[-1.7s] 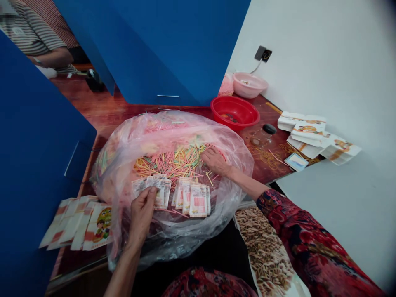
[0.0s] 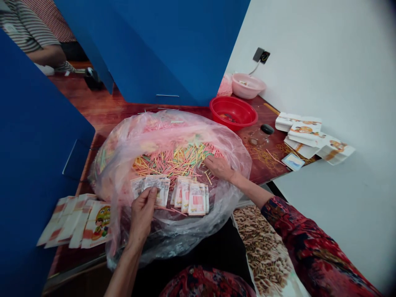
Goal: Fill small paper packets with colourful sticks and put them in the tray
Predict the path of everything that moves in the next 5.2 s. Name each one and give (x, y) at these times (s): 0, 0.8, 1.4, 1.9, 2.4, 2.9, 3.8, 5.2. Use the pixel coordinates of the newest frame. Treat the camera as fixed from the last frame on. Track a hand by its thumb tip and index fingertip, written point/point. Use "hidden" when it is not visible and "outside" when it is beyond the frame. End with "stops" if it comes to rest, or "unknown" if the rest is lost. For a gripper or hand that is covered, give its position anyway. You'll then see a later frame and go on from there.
small printed packet: (160, 193) (161, 192) (160, 192) (161, 191) (171, 191) (179, 193) (170, 188) (191, 195)
bunch of colourful sticks: hidden (209, 168) (203, 170) (203, 171) (203, 171) (182, 174) (171, 193) (191, 198)
left hand: (158, 189)/(160, 192) (160, 187)/(162, 193) (159, 187)/(161, 193) (162, 188)/(162, 197) (169, 189)/(170, 195) (175, 192)/(177, 197) (168, 187)/(171, 182) (165, 193)/(164, 189)
right hand: (207, 164)/(206, 166) (204, 157)/(208, 159) (201, 165)/(199, 157) (202, 164)/(201, 161) (202, 164)/(202, 162) (180, 164)/(177, 165) (177, 178)/(176, 173) (189, 181)/(189, 183)

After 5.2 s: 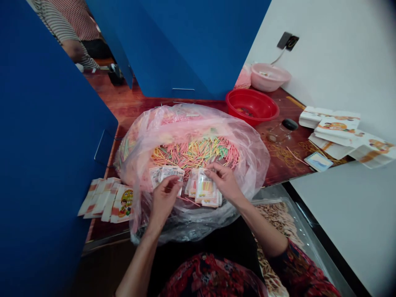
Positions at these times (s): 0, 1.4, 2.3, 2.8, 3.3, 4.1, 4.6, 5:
small printed packet: (205, 186) (213, 190) stops
small printed packet: (173, 176) (171, 181) (179, 181) stops
left hand: (181, 182)/(180, 179) (164, 176)/(165, 173) (174, 177)/(174, 180) (177, 177)/(176, 179) (174, 176)/(174, 178) (179, 177)/(178, 180) stops
right hand: (205, 172)/(204, 175) (170, 173)/(169, 166) (228, 155)/(223, 157) (230, 155)/(226, 154) (229, 147)/(227, 153) (215, 156)/(213, 156) (224, 153)/(226, 154) (225, 166)/(221, 165)

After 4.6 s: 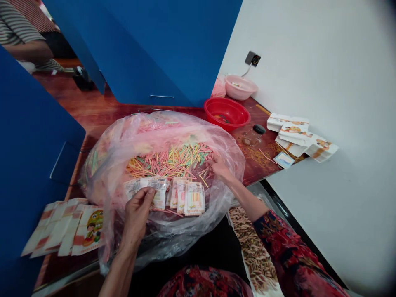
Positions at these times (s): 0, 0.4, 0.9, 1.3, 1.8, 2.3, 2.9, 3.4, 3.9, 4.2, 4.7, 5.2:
small printed packet: (158, 193) (159, 193) (158, 194) (159, 193) (160, 193) (160, 193) (161, 193) (161, 193) (163, 193) (164, 192) (175, 194) (175, 196)
bunch of colourful sticks: hidden hidden hidden hidden (204, 169) (201, 169) (207, 164) (205, 166) (204, 168) (200, 169) (189, 171) (176, 179)
left hand: (155, 190)/(156, 193) (157, 190)/(157, 193) (157, 190)/(156, 194) (158, 190)/(157, 193) (158, 189)/(158, 193) (158, 190)/(158, 194) (158, 189)/(158, 193) (159, 189)/(159, 193) (162, 189)/(161, 194) (162, 190)/(162, 191) (170, 191)/(170, 190) (170, 191)/(170, 189)
right hand: (204, 159)/(206, 160) (206, 172)/(203, 171) (203, 168)/(202, 171) (202, 159)/(206, 160) (200, 160)/(203, 161) (201, 163)/(200, 156) (204, 159)/(203, 158) (199, 178)/(202, 177) (202, 163)/(203, 160) (199, 167)/(197, 166) (189, 156)/(189, 158) (177, 166)/(176, 170)

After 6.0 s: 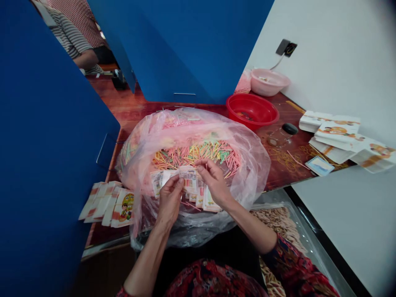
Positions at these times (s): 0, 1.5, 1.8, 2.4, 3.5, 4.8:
small printed packet: (188, 181) (215, 196) (220, 196) stops
small printed packet: hidden (176, 185) (181, 187) (191, 190) (179, 186) (183, 186)
bunch of colourful sticks: (189, 185) hidden hidden hidden (214, 197) (214, 197)
left hand: (185, 179)/(183, 175) (172, 179)/(169, 180) (180, 184)/(177, 186) (190, 183)/(189, 187) (176, 182)/(178, 185) (179, 181)/(181, 185)
right hand: (197, 166)/(195, 166) (210, 180)/(210, 170) (184, 175)/(184, 174) (192, 174)/(194, 179) (230, 148)/(226, 151) (227, 161)/(226, 162)

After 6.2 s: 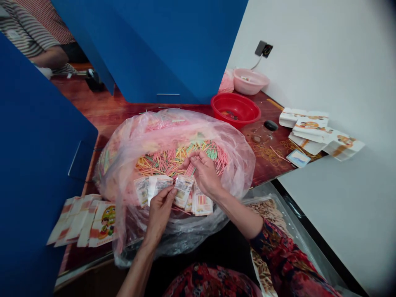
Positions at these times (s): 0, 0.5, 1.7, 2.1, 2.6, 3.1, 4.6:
small printed packet: (183, 191) (181, 192) (189, 194) (199, 199) (198, 203) stops
small printed packet: hidden hidden (160, 186) (163, 190) (162, 191) (165, 194) (167, 192)
bunch of pink sticks: (190, 168) (188, 173) (193, 192) hidden hidden hidden (203, 198)
left hand: (177, 189)/(178, 189) (177, 190)/(177, 188) (176, 190)/(176, 187) (159, 191)/(154, 189) (157, 190)/(157, 191) (162, 191)/(165, 194) (165, 189)/(165, 188)
right hand: (191, 157)/(192, 158) (191, 161)/(191, 162) (192, 173)/(192, 178) (202, 183)/(198, 184) (177, 182)/(175, 175) (168, 182)/(174, 188) (206, 153)/(204, 157)

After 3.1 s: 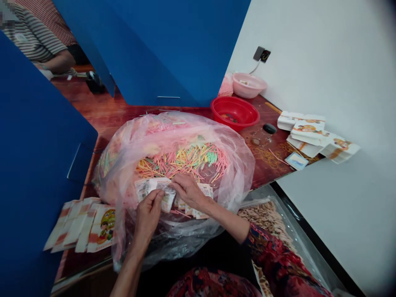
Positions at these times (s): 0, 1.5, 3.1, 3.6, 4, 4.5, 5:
small printed packet: (166, 197) (168, 195) (171, 197) (173, 197) (180, 197) (182, 197) (175, 189)
bunch of yellow and green sticks: hidden hidden (208, 158) (210, 154) (192, 166) (185, 175) (176, 193)
left hand: (163, 194)/(166, 197) (166, 192)/(166, 191) (169, 192)/(169, 192) (171, 192)/(170, 190) (177, 194)/(177, 192) (179, 193)/(178, 190) (174, 190)/(174, 185)
right hand: (169, 185)/(175, 191) (206, 156)/(204, 160) (207, 158)/(205, 157) (209, 149)/(211, 145) (192, 156)/(195, 154) (184, 166)/(183, 163) (175, 180)/(172, 174)

